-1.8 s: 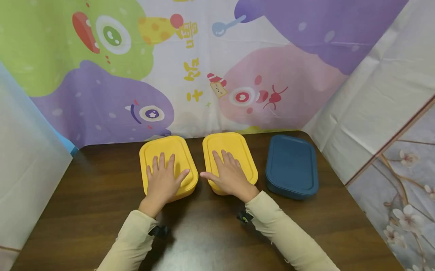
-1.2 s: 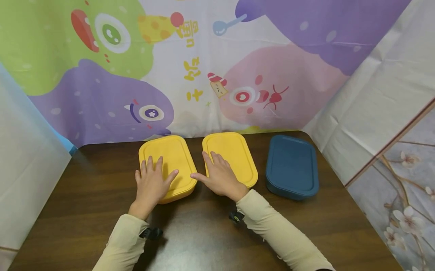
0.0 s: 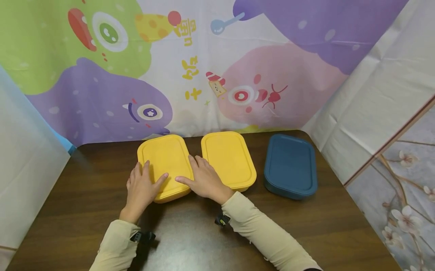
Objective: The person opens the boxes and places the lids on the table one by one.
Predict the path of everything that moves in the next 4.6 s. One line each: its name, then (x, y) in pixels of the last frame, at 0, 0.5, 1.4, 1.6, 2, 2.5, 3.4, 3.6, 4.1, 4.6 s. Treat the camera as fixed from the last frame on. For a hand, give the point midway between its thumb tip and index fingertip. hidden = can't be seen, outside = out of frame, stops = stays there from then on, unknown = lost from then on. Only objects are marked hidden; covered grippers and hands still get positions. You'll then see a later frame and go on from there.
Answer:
yellow plastic box lid: (166, 166) (166, 166) (166, 166) (165, 166) (165, 166) (165, 166) (159, 167) (155, 168) (147, 170) (142, 174)
yellow plastic box base: (174, 197) (174, 197) (174, 197) (170, 198) (170, 199) (169, 199) (162, 200) (157, 202) (148, 204) (143, 208)
left hand: (159, 166) (156, 167) (151, 167) (148, 168) (146, 169) (145, 170) (137, 170) (134, 171) (125, 172) (119, 174)
right hand: (183, 164) (181, 167) (181, 170) (182, 170) (183, 170) (184, 168) (177, 170) (174, 172) (166, 176) (160, 180)

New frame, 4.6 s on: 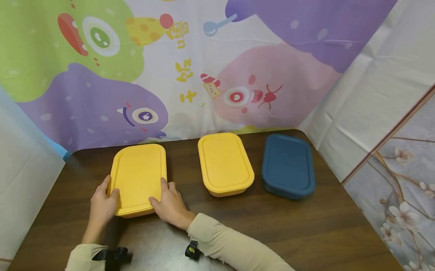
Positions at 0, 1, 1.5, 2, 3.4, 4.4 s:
yellow plastic box base: (138, 214) (135, 216) (135, 217) (134, 216) (141, 215) (153, 209)
left hand: (115, 179) (111, 183) (111, 183) (111, 185) (143, 192) (151, 203)
right hand: (157, 184) (154, 186) (154, 187) (155, 188) (158, 192) (156, 193)

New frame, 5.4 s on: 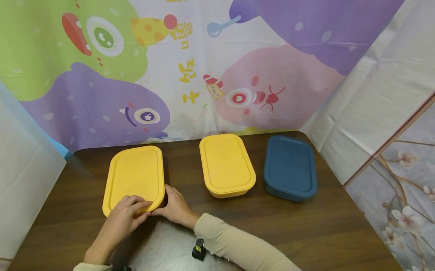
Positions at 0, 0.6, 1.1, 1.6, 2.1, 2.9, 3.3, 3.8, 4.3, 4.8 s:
yellow plastic box lid: (135, 179) (134, 179) (135, 178) (134, 177) (133, 174) (129, 172) (127, 170) (125, 167) (123, 164) (119, 162)
yellow plastic box base: (155, 210) (156, 209) (156, 206) (154, 204) (153, 200) (149, 196) (147, 192) (143, 188) (139, 186) (136, 184)
left hand: (153, 205) (153, 205) (151, 203) (149, 200) (145, 194) (141, 190) (137, 187) (131, 184) (123, 180) (115, 179)

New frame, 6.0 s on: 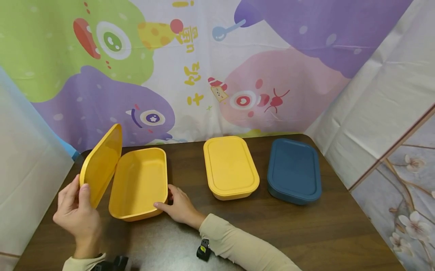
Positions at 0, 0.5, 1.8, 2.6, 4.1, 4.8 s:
yellow plastic box lid: (102, 164) (93, 168) (86, 173) (88, 177) (85, 181) (84, 185)
left hand: (88, 177) (75, 178) (61, 181) (65, 186) (61, 199) (60, 207)

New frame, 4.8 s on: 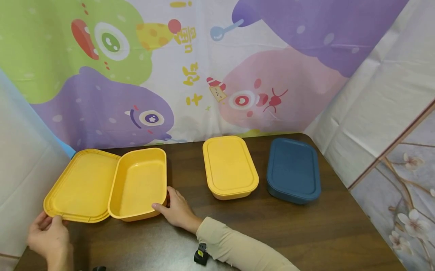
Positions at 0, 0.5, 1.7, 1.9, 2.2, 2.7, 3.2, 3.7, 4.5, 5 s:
yellow plastic box lid: (84, 186) (86, 190) hidden hidden hidden (90, 194) (87, 196) stops

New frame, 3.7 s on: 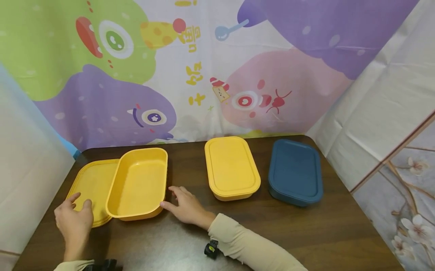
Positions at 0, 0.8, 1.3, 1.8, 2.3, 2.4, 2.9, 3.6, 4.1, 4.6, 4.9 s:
left hand: (86, 195) (112, 178) (128, 174) (137, 169) (150, 167) (152, 167) (165, 166) (181, 167) (190, 166) (201, 166) (206, 167)
right hand: (166, 192) (167, 187) (171, 182) (175, 178) (181, 173) (183, 172) (191, 169) (202, 167) (211, 163) (220, 162) (225, 161)

